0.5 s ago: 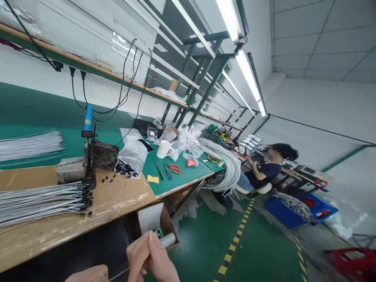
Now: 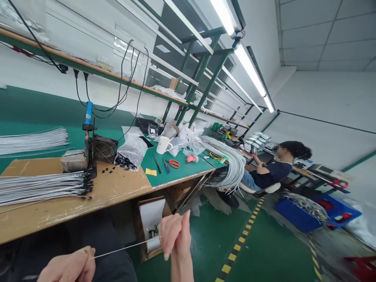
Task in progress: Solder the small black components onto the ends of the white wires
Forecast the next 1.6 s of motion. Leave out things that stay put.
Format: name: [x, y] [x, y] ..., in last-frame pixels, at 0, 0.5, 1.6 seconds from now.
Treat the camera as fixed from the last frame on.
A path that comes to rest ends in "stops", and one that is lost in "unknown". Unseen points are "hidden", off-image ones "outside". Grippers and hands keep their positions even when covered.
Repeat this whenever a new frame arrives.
thin silver solder wire: [132, 246] hidden [116, 195]

